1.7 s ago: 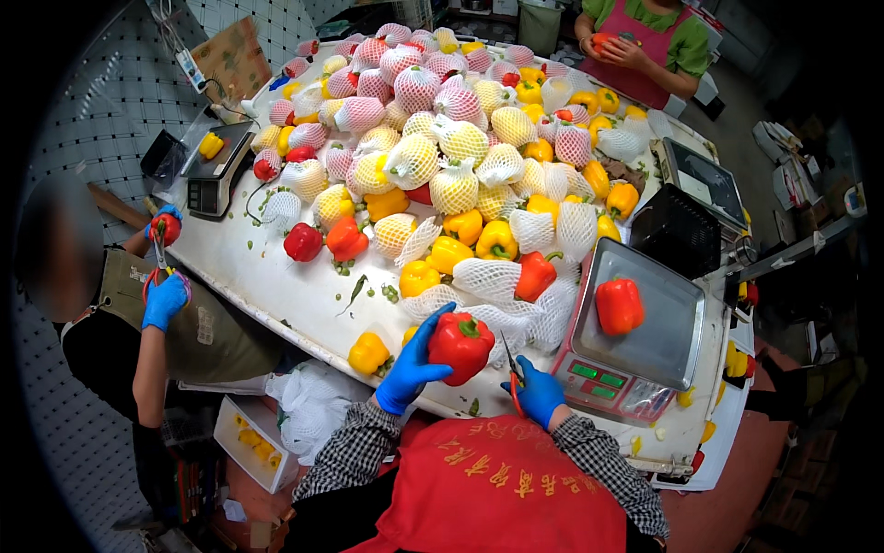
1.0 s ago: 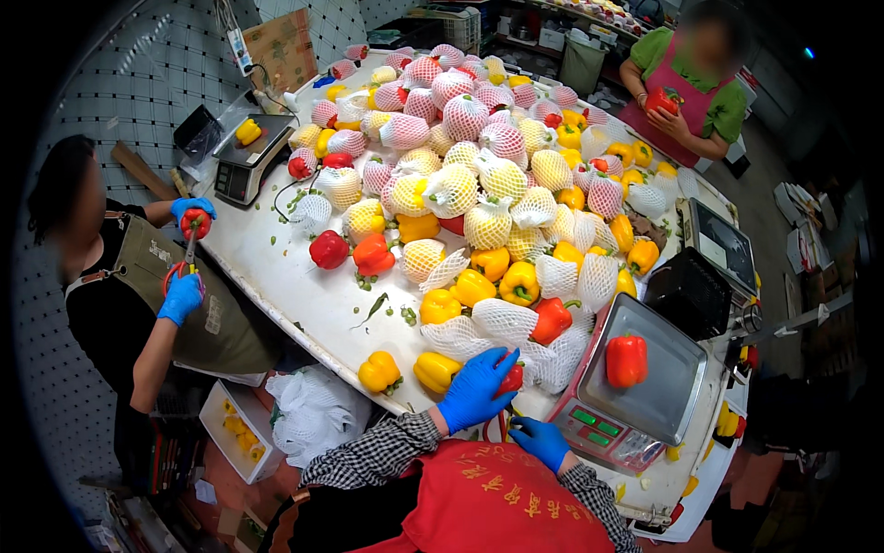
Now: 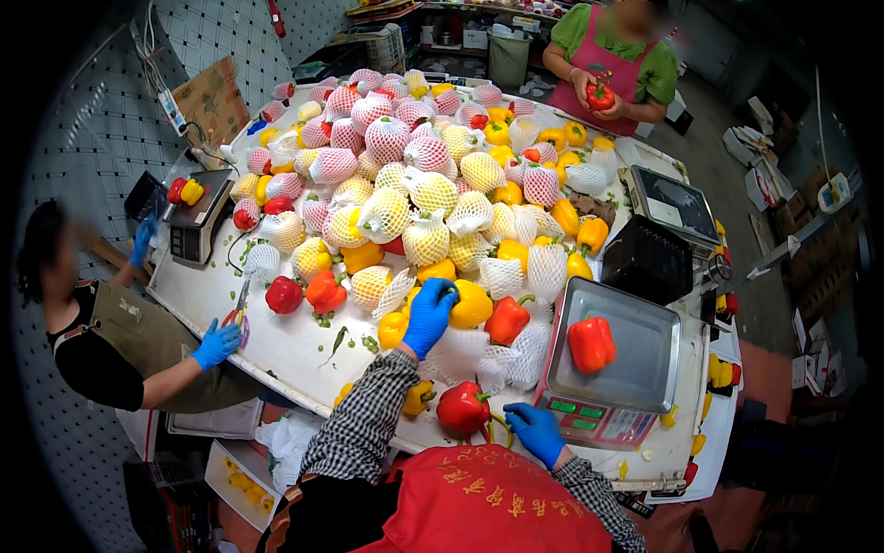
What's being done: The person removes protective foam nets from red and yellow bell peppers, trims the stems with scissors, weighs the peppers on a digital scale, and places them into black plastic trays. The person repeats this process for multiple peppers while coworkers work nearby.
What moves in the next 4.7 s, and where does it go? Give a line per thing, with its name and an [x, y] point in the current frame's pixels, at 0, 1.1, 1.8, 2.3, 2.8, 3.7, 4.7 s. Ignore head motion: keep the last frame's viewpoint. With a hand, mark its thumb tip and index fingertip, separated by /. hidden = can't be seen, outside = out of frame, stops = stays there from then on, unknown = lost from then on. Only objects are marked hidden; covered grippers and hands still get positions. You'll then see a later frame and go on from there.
yellow bell pepper: [468, 304] [494, 382] [493, 372] [561, 376] [634, 355] [632, 356] [640, 354]
left hand: [454, 294]/[454, 290] [466, 359]/[471, 334] [461, 365]/[490, 357] [485, 387]/[499, 360] [461, 381]/[473, 374] [458, 378]/[471, 376] [468, 385]/[476, 378]
right hand: [508, 416]/[506, 409] [478, 406]/[514, 350] [529, 378]/[499, 377] [571, 386]/[579, 349] [627, 358]/[660, 339] [638, 382]/[665, 362] [623, 363]/[663, 337]

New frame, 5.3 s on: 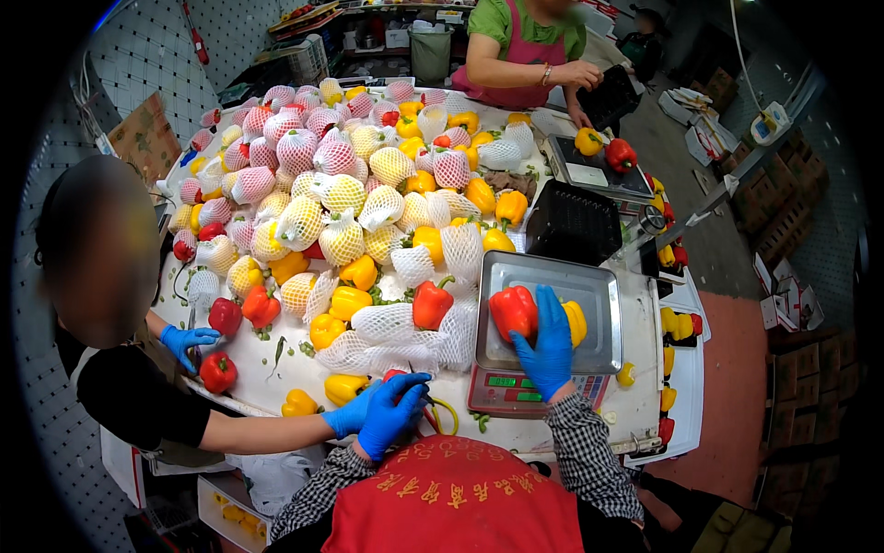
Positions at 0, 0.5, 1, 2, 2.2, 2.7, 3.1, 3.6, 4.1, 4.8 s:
orange-red bell pepper: [512, 312] [475, 334] [430, 367] [404, 381] [383, 405] [389, 525] [413, 550] hidden hidden hidden
left hand: [423, 392]/[427, 377] [434, 375]/[439, 350] [390, 356]/[444, 347] [364, 374]/[413, 353] [350, 409]/[375, 385] [375, 532]/[378, 520] outside [393, 522]/[401, 517] [350, 456]/[356, 449] [351, 320]/[340, 301]
right hand: [515, 330]/[540, 289] [464, 354]/[500, 293] [421, 401]/[451, 332] [442, 375]/[436, 343] [432, 390]/[416, 375] [415, 432]/[403, 429] [431, 433]/[420, 433] [459, 419]/[444, 413] [553, 319]/[558, 290] [563, 315]/[574, 289]

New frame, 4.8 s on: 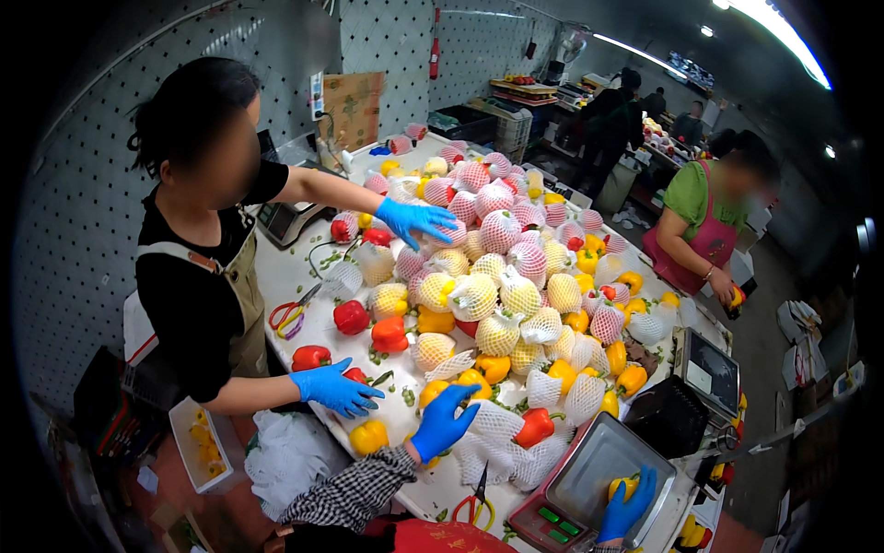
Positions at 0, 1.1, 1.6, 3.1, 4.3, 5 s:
large red bell pepper: hidden [507, 229] [526, 239] [531, 456] [503, 468] [498, 488]
white foam net: hidden [506, 229] [525, 239] [466, 348] [472, 385] [472, 385]
left hand: [478, 405]/[480, 385] [523, 242]/[485, 211] [524, 245]/[506, 223] [459, 402]/[494, 405] [483, 444]/[518, 456] [497, 500]/[498, 442]
right hand: [625, 488]/[646, 472] [636, 520]/[657, 512] [632, 496]/[656, 486] [552, 468]/[553, 446] [548, 464]/[549, 451] [531, 472]/[530, 460]

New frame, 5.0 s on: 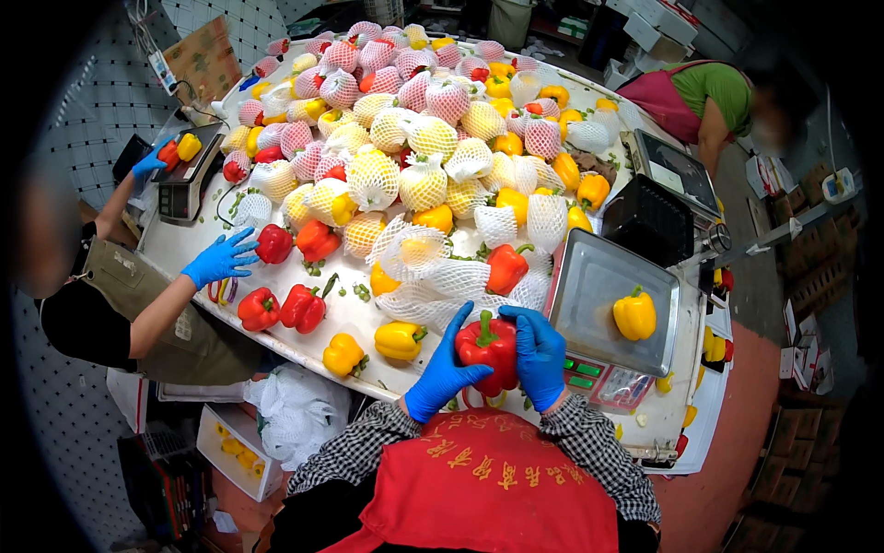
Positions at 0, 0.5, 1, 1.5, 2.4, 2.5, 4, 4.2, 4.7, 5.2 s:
red and yellow handled scissors: [483, 398] [483, 398] [471, 377] [475, 378] [487, 380] [487, 379] [538, 390] stops
yellow bell pepper: [634, 315] [634, 315] [634, 315] [634, 315] [634, 315] [634, 315] [634, 315] [634, 315] [633, 311] [506, 358]
large red bell pepper: [488, 354] [462, 349] [433, 349] [430, 350] [446, 354] [445, 355] [581, 311] stops
left hand: [490, 370]/[466, 301] [478, 386]/[436, 303] [451, 376]/[409, 309] [445, 375]/[404, 311] [457, 382]/[443, 307] [457, 382]/[441, 307] [549, 301]/[538, 270] [536, 312]/[528, 286] [536, 346]/[536, 325] [512, 377]/[498, 337]
right hand: [514, 322]/[508, 309] [478, 374]/[482, 356] [481, 377]/[491, 355] [478, 393]/[484, 363] [488, 390]/[484, 368] [488, 390]/[484, 370] [600, 408]/[605, 390] [629, 385]/[645, 361] [623, 326]/[644, 296] [535, 389]/[541, 350]

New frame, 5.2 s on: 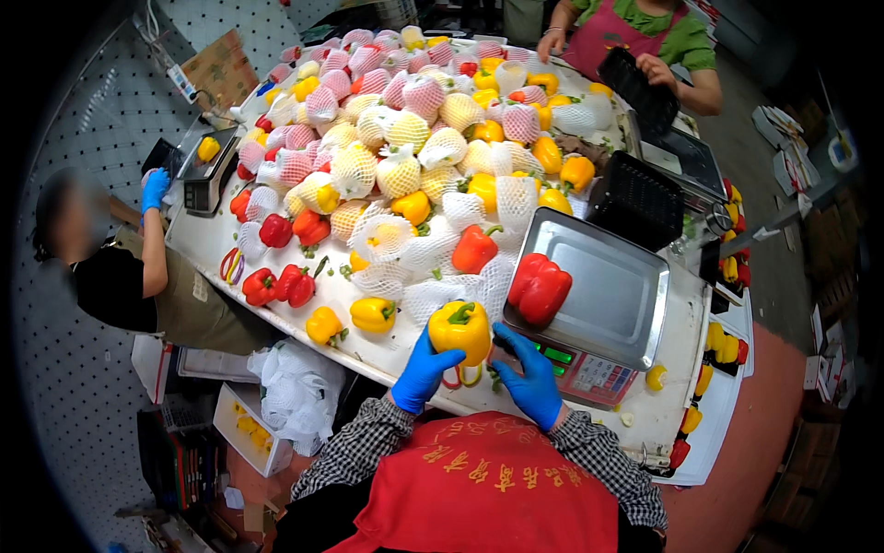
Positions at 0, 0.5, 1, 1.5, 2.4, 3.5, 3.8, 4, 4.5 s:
red and yellow handled scissors: [466, 373] [459, 346] [467, 353] [455, 359] [463, 379] [465, 370] stops
yellow bell pepper: [459, 332] [433, 350] [418, 337] [413, 329] [458, 335] [590, 313] stops
left hand: [462, 351]/[458, 313] [429, 354]/[436, 334] [412, 345]/[420, 316] [427, 353]/[401, 301] [468, 361]/[451, 303] [538, 367]/[542, 346] [533, 372]/[536, 356] [535, 375]/[537, 360] [539, 378]/[541, 362]
right hand: [490, 367]/[498, 328] [463, 364]/[475, 335] [461, 371]/[466, 350] [452, 386]/[461, 355] [476, 368]/[476, 359] [629, 271]/[639, 248] [652, 233]/[648, 226] [648, 228]/[643, 228] [650, 219]/[647, 217]

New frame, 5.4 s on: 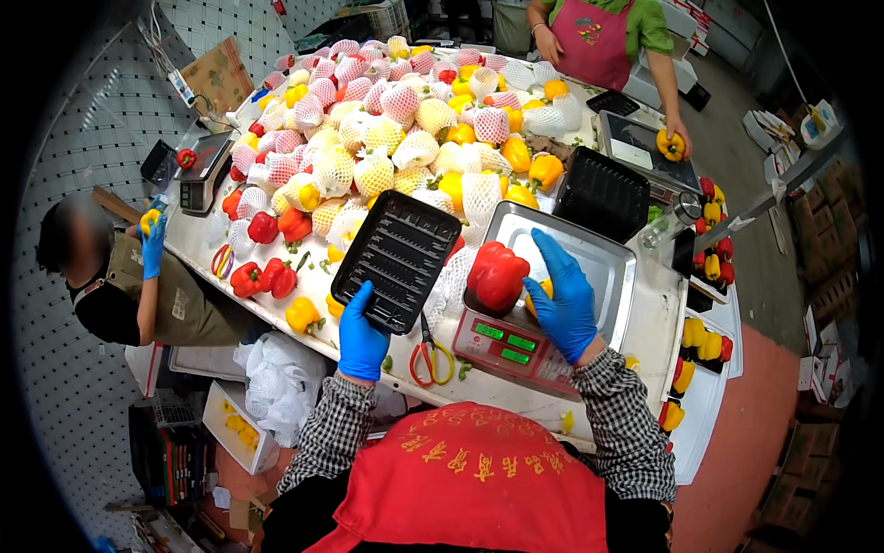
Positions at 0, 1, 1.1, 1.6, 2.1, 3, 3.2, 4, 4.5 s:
yellow bell pepper: [539, 296] [539, 296] [539, 296] [539, 296] [541, 299] [499, 290] [503, 293] [543, 340] [649, 416]
large red bell pepper: [496, 276] [401, 302] [393, 309] [391, 317] [421, 328] [446, 308] [446, 307] [485, 325] [629, 392]
black plastic tray: [395, 260] [412, 306] [414, 305] [435, 307] [453, 319] [457, 306] [462, 305] [514, 334] [657, 410]
left hand: [366, 286]/[376, 270] [384, 301]/[396, 282] [387, 309]/[397, 283] [397, 324]/[407, 301] [393, 326]/[416, 307] [428, 306]/[440, 288] [426, 303]/[440, 287] [468, 321]/[489, 297] [632, 387]/[636, 367]
right hand: [523, 284]/[536, 236] [420, 336]/[386, 271] [406, 341]/[368, 288] [404, 362]/[355, 321] [511, 301]/[535, 249] [488, 299]/[516, 261] [517, 292]/[538, 268] [537, 347]/[577, 332] [659, 423]/[678, 418]

